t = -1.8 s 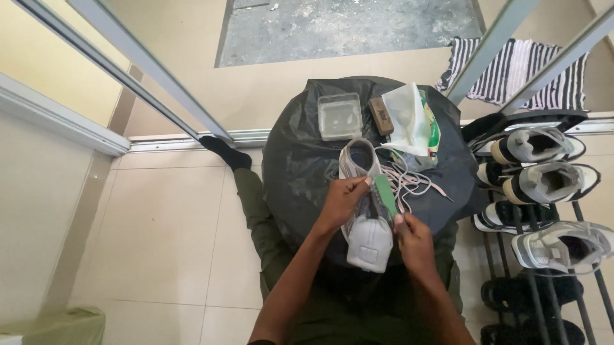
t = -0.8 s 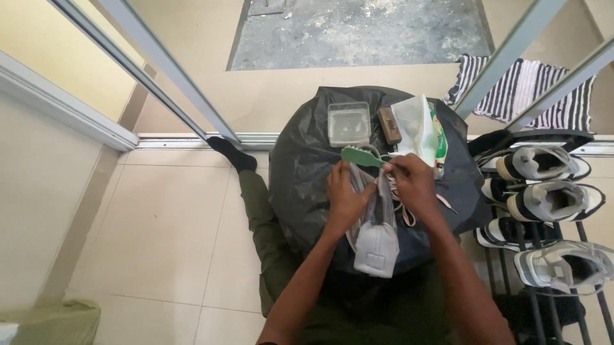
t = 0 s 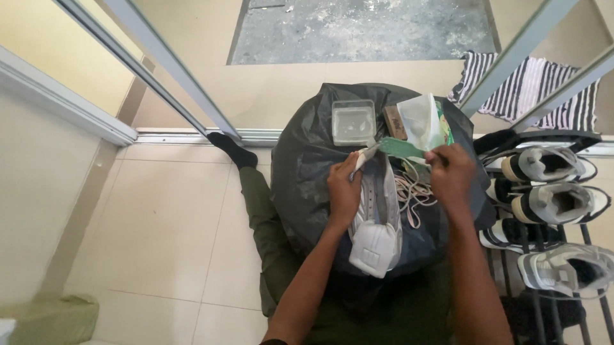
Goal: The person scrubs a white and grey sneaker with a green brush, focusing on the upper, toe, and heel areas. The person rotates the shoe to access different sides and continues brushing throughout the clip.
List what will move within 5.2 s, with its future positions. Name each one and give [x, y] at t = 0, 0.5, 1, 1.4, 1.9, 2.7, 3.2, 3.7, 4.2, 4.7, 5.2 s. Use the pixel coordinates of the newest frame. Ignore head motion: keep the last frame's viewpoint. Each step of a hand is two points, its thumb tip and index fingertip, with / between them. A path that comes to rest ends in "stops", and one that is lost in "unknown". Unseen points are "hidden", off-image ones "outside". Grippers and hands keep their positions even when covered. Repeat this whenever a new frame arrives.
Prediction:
green brush: [408, 150] [414, 147] [405, 148] [409, 144] [397, 150] [416, 128] [406, 140] [380, 159] stops
right hand: [424, 152]/[429, 158] [432, 149]/[435, 156] [424, 148]/[424, 153] [429, 143]/[429, 148] [416, 147]/[417, 149] [436, 125]/[437, 130] [426, 129]/[426, 134] [400, 144]/[395, 151] [385, 145]/[382, 149] [388, 146]/[384, 147] [396, 149]/[385, 150]

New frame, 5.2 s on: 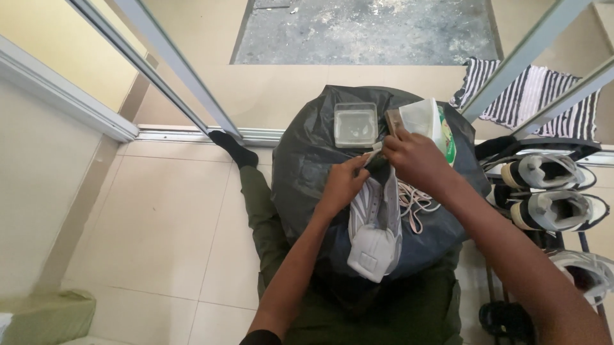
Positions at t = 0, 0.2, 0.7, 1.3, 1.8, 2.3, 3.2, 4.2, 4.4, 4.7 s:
right hand: [396, 153]/[386, 154] [409, 140]/[399, 141] [400, 145]/[395, 147] [398, 142]/[388, 142] [387, 156]/[380, 157] [401, 150]/[392, 148] [405, 151]/[393, 146] [392, 148]/[389, 151] [400, 141]/[394, 143] [393, 149]/[389, 150]

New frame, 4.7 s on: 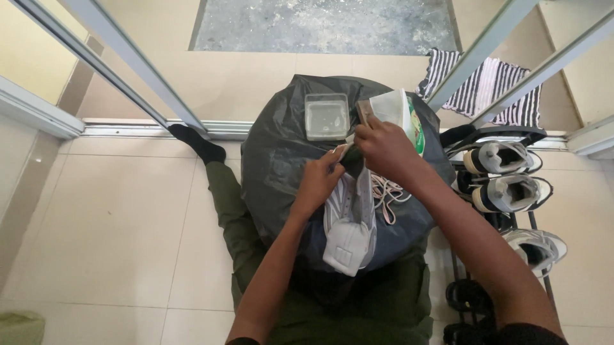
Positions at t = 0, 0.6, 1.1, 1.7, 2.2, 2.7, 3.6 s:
white and grey sneaker: [350, 208] [351, 209] [350, 208] [347, 209] [347, 213] [350, 210] [330, 193]
green brush: [352, 155] [358, 149] [353, 154] [404, 166] [381, 208] stops
left hand: [341, 165]/[345, 145] [342, 166]/[345, 145] [340, 167]/[343, 148] [336, 177]/[346, 162] [341, 174]/[331, 177] [337, 191]/[332, 186] [359, 195]/[359, 199]
right hand: [366, 143]/[362, 144] [372, 137]/[368, 138] [366, 141]/[362, 146] [427, 173]/[423, 175] [391, 185]/[395, 184] [346, 152]/[345, 150] [356, 233]/[356, 248]

